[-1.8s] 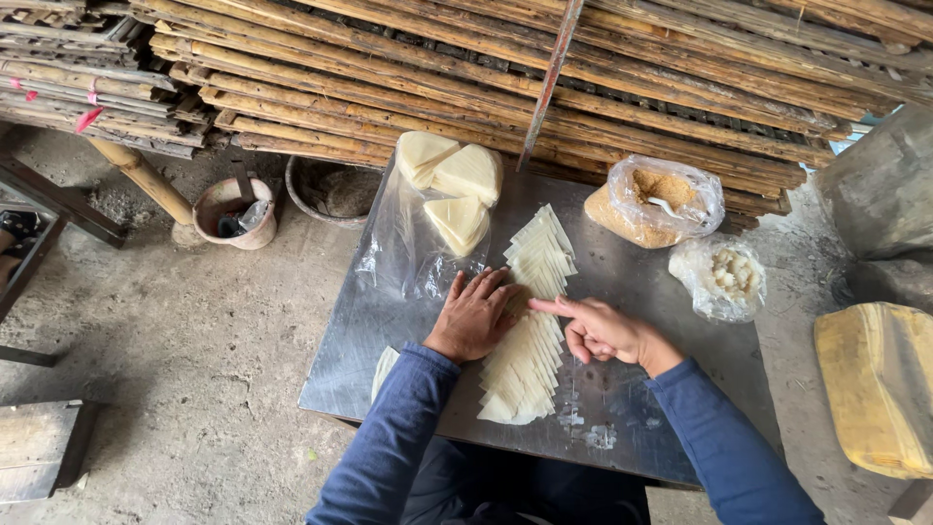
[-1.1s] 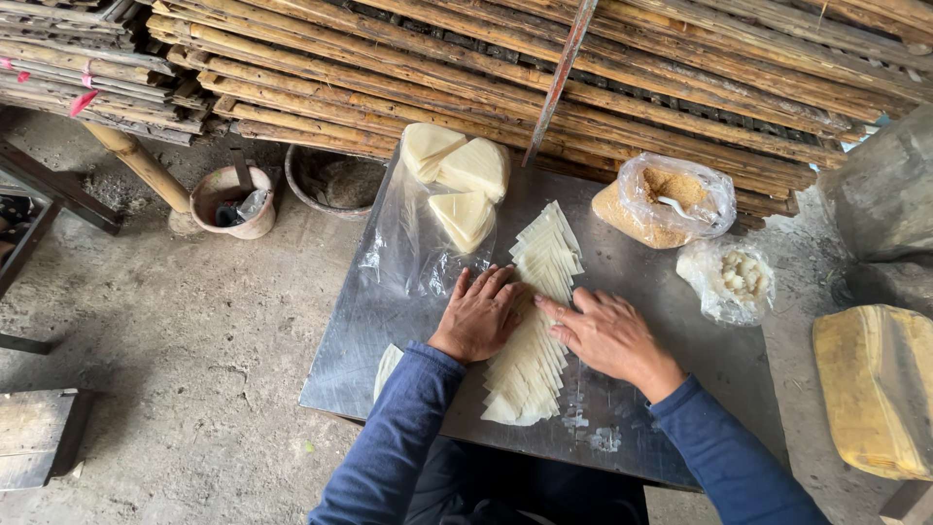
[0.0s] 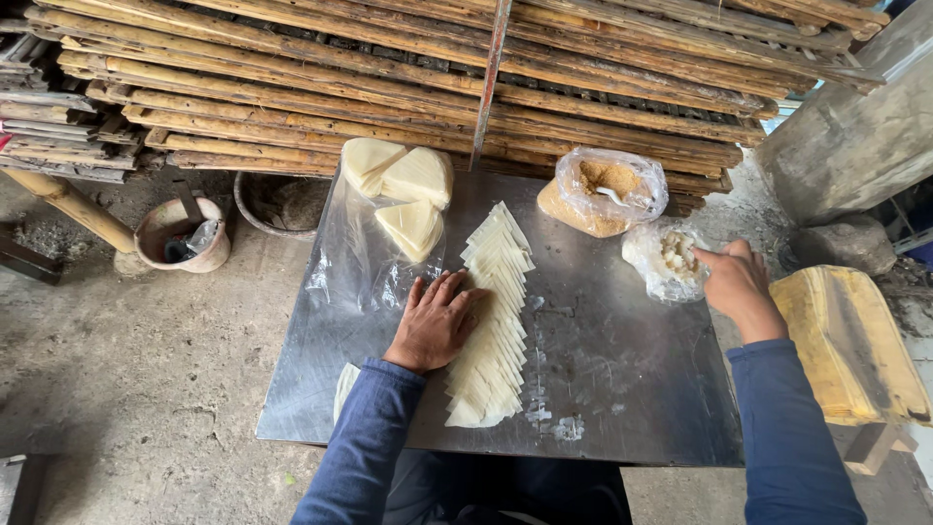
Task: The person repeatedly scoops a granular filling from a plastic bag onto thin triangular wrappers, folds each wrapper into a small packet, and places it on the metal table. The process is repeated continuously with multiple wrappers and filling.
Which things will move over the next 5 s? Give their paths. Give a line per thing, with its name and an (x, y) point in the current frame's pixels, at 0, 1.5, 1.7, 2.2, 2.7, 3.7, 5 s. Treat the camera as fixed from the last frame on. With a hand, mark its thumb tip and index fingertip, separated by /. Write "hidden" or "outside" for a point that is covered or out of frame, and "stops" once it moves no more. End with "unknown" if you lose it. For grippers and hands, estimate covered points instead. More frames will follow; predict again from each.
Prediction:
right hand: (716, 278)/(692, 254) (719, 275)/(694, 261) (714, 261)/(696, 252) (514, 334)/(491, 318) (511, 333)/(502, 294) (504, 302)/(493, 267) (517, 278)/(503, 261)

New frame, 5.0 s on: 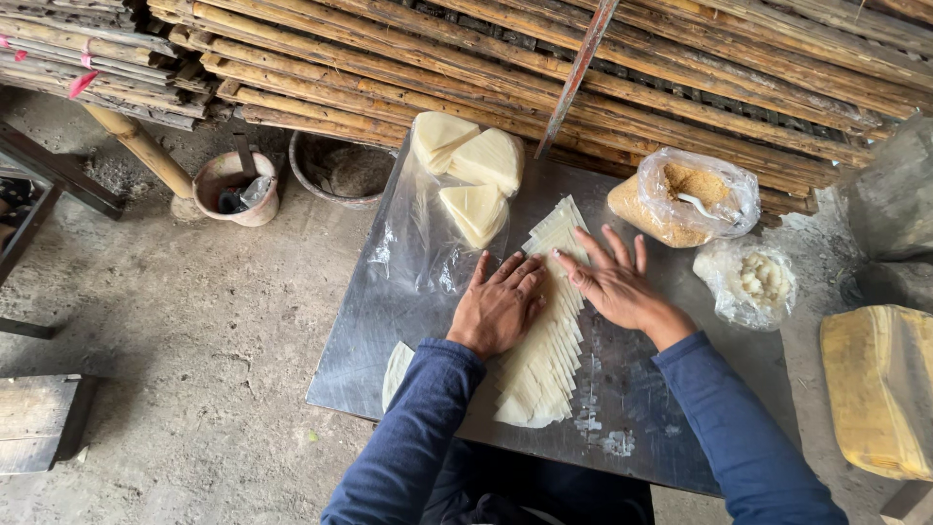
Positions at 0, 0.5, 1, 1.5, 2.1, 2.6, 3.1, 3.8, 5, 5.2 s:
right hand: (575, 277)/(558, 256) (585, 304)/(568, 287) (586, 243)/(576, 223) (603, 224)/(562, 247) (578, 282)/(571, 251) (581, 240)/(579, 222) (586, 234)/(570, 218) (581, 264)/(578, 235) (597, 212)/(585, 211) (580, 239)/(578, 220)

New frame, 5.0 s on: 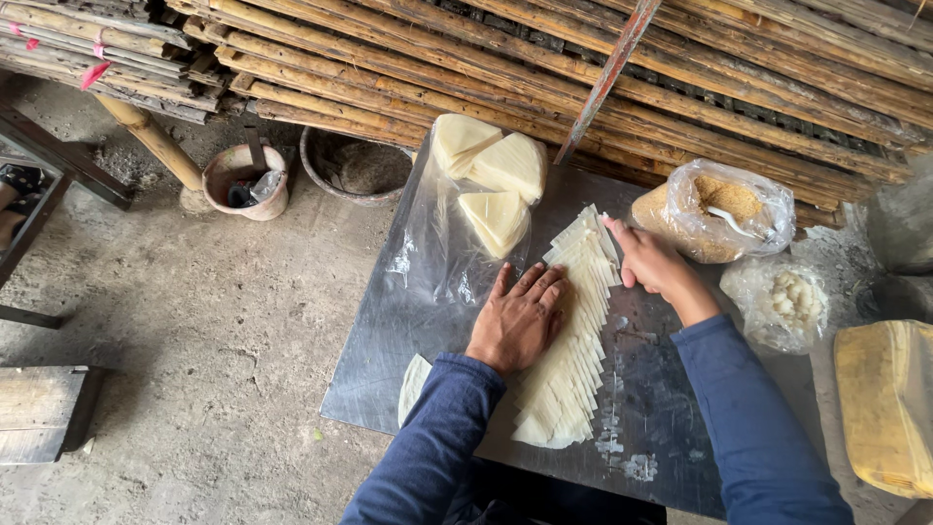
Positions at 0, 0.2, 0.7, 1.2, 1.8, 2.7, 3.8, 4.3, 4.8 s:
right hand: (616, 223)/(601, 220) (597, 250)/(594, 230) (588, 254)/(593, 226) (599, 227)/(598, 206) (623, 237)/(592, 217) (630, 222)/(616, 195) (615, 235)/(582, 219) (610, 245)/(577, 228) (616, 251)/(582, 231)

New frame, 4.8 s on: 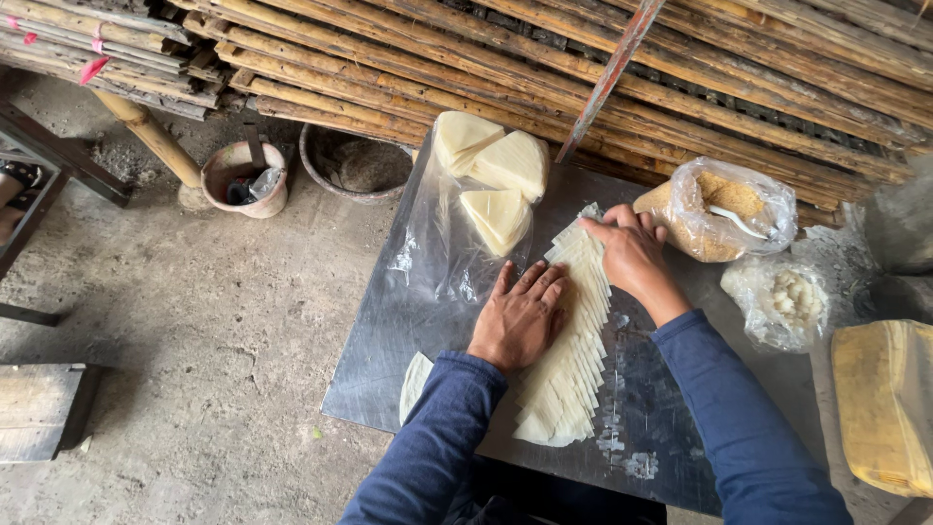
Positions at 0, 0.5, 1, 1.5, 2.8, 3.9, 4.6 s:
left hand: (562, 311)/(561, 276) (560, 313)/(560, 278) (560, 312)/(560, 278) (558, 312)/(557, 277) (558, 302)/(566, 283) (521, 438)/(530, 416) (521, 437)/(531, 417)
right hand: (616, 250)/(583, 231) (619, 256)/(586, 239) (644, 250)/(614, 219) (637, 231)/(610, 224) (692, 464)/(693, 419) (549, 453)/(556, 403) (558, 410)/(563, 413)

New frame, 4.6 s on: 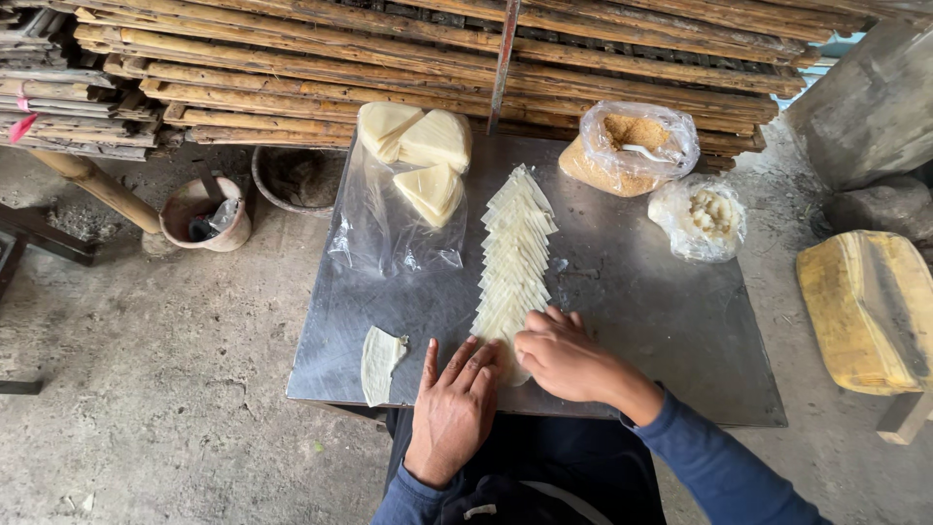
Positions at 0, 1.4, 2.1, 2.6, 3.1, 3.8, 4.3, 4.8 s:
white plastic spoon: (643, 152) (643, 152) (643, 152) (643, 152) (643, 152) (643, 152) (636, 152) (652, 133)
right hand: (522, 356)/(529, 359) (527, 399)/(522, 351) (566, 403)/(563, 376) (651, 370)/(631, 382) (533, 385)/(519, 345) (615, 323)/(611, 299) (653, 170)/(640, 153) (660, 131)/(654, 115)

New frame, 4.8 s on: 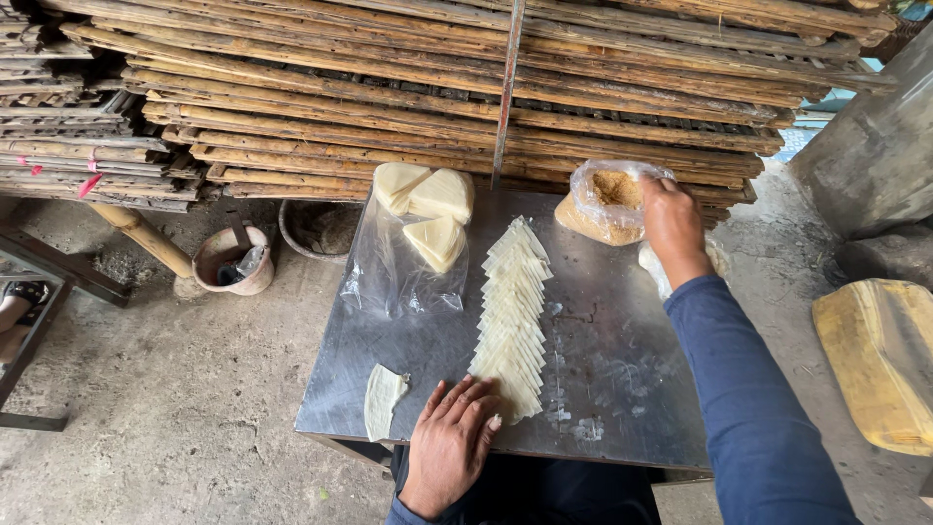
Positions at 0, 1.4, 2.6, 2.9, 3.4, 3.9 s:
white plastic spoon: (641, 187) (635, 210) (522, 400) (531, 383) (639, 187) (621, 202)
left hand: (496, 419)/(494, 401) (463, 427)/(458, 402) (459, 424)/(457, 402) (460, 425)/(458, 404) (459, 429)/(457, 404) (462, 420)/(457, 405)
right hand: (649, 184)/(643, 170) (673, 216)/(669, 212) (568, 422)/(559, 408) (575, 406)/(575, 393) (669, 208)/(658, 195) (576, 370)/(578, 360)

